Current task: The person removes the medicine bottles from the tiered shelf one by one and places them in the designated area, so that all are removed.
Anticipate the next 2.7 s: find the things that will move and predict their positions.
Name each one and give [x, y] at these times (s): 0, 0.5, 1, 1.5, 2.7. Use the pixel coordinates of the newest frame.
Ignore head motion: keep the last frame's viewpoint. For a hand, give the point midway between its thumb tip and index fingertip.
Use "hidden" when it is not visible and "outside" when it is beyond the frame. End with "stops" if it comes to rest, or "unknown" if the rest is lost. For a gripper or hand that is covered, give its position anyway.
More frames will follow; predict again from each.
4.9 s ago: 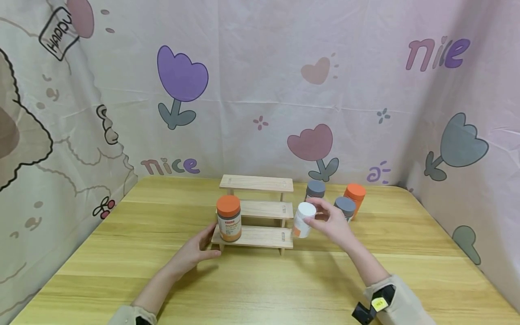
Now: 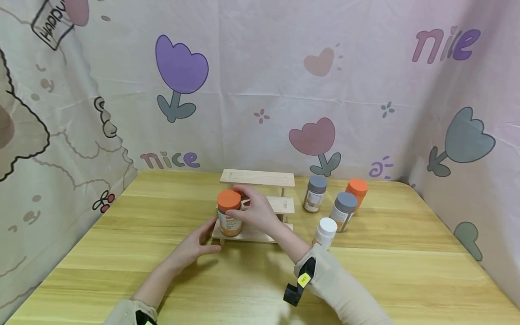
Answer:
large orange-lidded jar with white and orange label: [230, 213] [242, 213] [281, 209] [331, 201] [378, 230]
right hand: [223, 201] [235, 200] [277, 194] [333, 183] [380, 216]

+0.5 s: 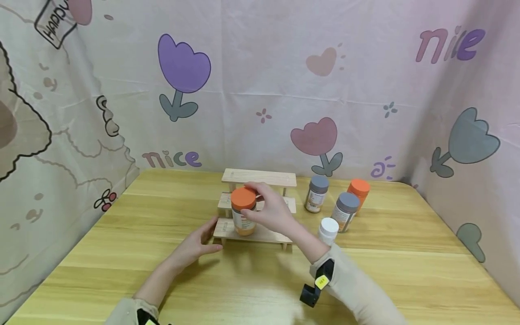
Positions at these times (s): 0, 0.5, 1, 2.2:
large orange-lidded jar with white and orange label: [244, 212] [282, 209] [333, 201] [380, 230]
right hand: [237, 199] [279, 194] [335, 184] [383, 217]

